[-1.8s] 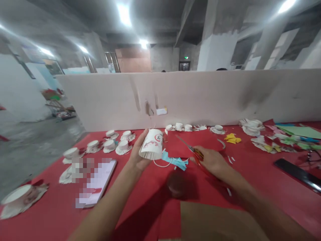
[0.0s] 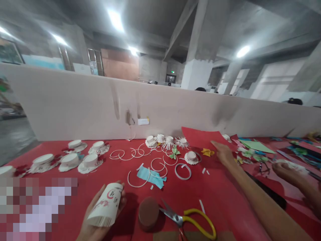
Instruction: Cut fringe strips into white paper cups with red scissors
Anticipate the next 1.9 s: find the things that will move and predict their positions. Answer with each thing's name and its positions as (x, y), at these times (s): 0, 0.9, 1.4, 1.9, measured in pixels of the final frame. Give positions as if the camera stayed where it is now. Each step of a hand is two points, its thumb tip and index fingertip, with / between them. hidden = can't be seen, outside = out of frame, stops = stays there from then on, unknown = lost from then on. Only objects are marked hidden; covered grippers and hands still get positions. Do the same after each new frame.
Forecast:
red paper sheet: (203, 139) (206, 153) stops
left hand: (109, 190)/(117, 184) (108, 188)/(118, 183) (105, 189)/(115, 184) (96, 188)/(107, 185)
right hand: (210, 149)/(209, 144) (204, 225)/(196, 206) (193, 190)/(191, 183) unknown

